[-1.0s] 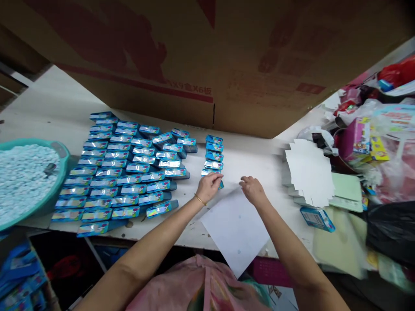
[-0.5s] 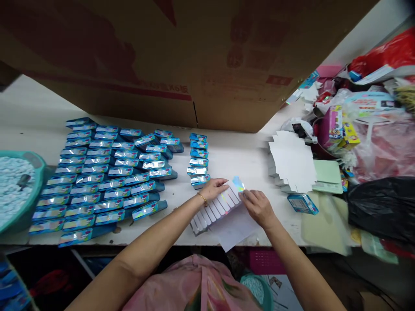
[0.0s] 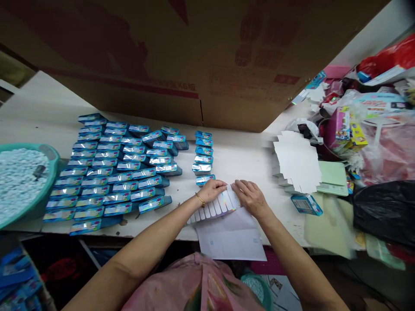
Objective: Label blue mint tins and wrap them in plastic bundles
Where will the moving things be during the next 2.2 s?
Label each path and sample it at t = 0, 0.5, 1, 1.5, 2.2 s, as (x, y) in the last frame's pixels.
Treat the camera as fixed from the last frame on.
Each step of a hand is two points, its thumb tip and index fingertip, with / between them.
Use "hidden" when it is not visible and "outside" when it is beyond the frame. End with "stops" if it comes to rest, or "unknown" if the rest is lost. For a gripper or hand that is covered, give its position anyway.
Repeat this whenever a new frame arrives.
used white sticker backing sheet: (226, 225) (214, 216) stops
small holographic label strip: (233, 194) (227, 174) (199, 157) (198, 151) (203, 151)
left hand: (227, 187)/(230, 189) (213, 169)/(219, 169) (191, 155)/(192, 151) (192, 149)/(192, 145) (191, 192)/(191, 184)
right hand: (239, 193)/(232, 188) (239, 169)/(237, 172) (207, 154)/(208, 156) (206, 148)/(205, 152) (233, 185)/(234, 174)

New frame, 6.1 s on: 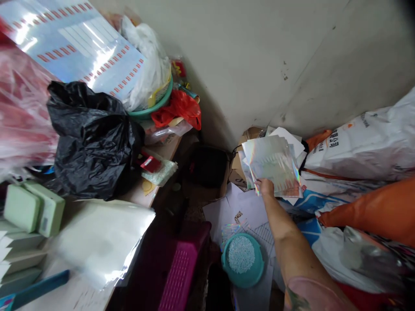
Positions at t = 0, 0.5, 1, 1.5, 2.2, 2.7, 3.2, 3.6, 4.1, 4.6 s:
holographic sticker sheet: (274, 164) (268, 174) hidden hidden hidden hidden hidden hidden hidden hidden

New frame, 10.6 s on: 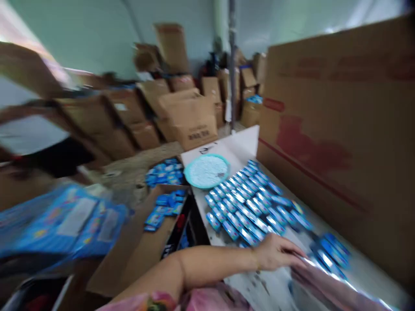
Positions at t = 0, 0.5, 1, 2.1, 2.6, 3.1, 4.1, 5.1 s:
small holographic label strip: hidden hidden hidden (349, 266) (336, 245) (332, 245) (344, 253) (344, 253)
left hand: (306, 270)/(309, 260) (328, 294)/(324, 294) (342, 306)/(338, 309) (332, 249)/(331, 254) (325, 237)/(323, 232) (322, 238)/(321, 232) (331, 270)/(327, 271) (328, 270)/(327, 275)

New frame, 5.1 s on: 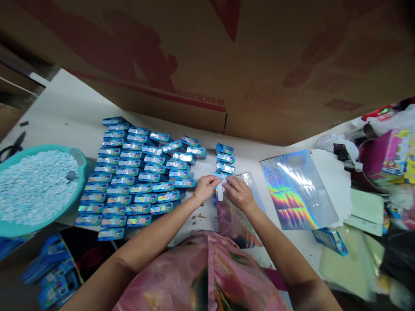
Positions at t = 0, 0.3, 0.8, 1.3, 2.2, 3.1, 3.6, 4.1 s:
holographic sticker sheet: (239, 213) (237, 208) (237, 208) (237, 208) (244, 214) (284, 184) (291, 199) (270, 248)
holographic sticker sheet: (298, 190) (298, 190) (298, 190) (298, 190) (298, 190) (298, 190) (295, 210) (261, 239)
small holographic label strip: (225, 182) (231, 176) (221, 154) (219, 147) (227, 148) (227, 148) hidden hidden
left hand: (220, 179)/(221, 182) (217, 171)/(220, 169) (215, 151)/(214, 145) (213, 144)/(213, 138) (220, 167)/(221, 158) (220, 209)/(218, 193) (253, 202)/(245, 194) (250, 222)/(245, 212)
right hand: (228, 191)/(222, 186) (238, 173)/(235, 176) (229, 153)/(229, 153) (228, 148)/(226, 149) (234, 182)/(234, 171) (312, 189)/(330, 182) (307, 204)/(310, 201) (283, 267)/(289, 256)

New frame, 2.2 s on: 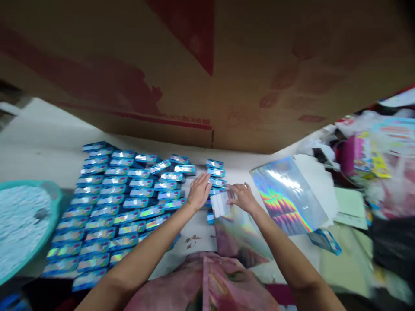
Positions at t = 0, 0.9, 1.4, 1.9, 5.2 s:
holographic sticker sheet: (239, 230) (274, 191) (282, 206) (269, 262) hidden
holographic sticker sheet: (289, 196) (289, 196) (297, 220) (268, 263) hidden
left hand: (209, 183)/(210, 174) (214, 228)/(210, 211) (246, 214)/(238, 207) (247, 236)/(241, 225) (239, 287)/(259, 270)
right hand: (226, 197)/(224, 185) (299, 192)/(313, 183) (296, 209)/(298, 204) (284, 280)/(288, 266) unknown

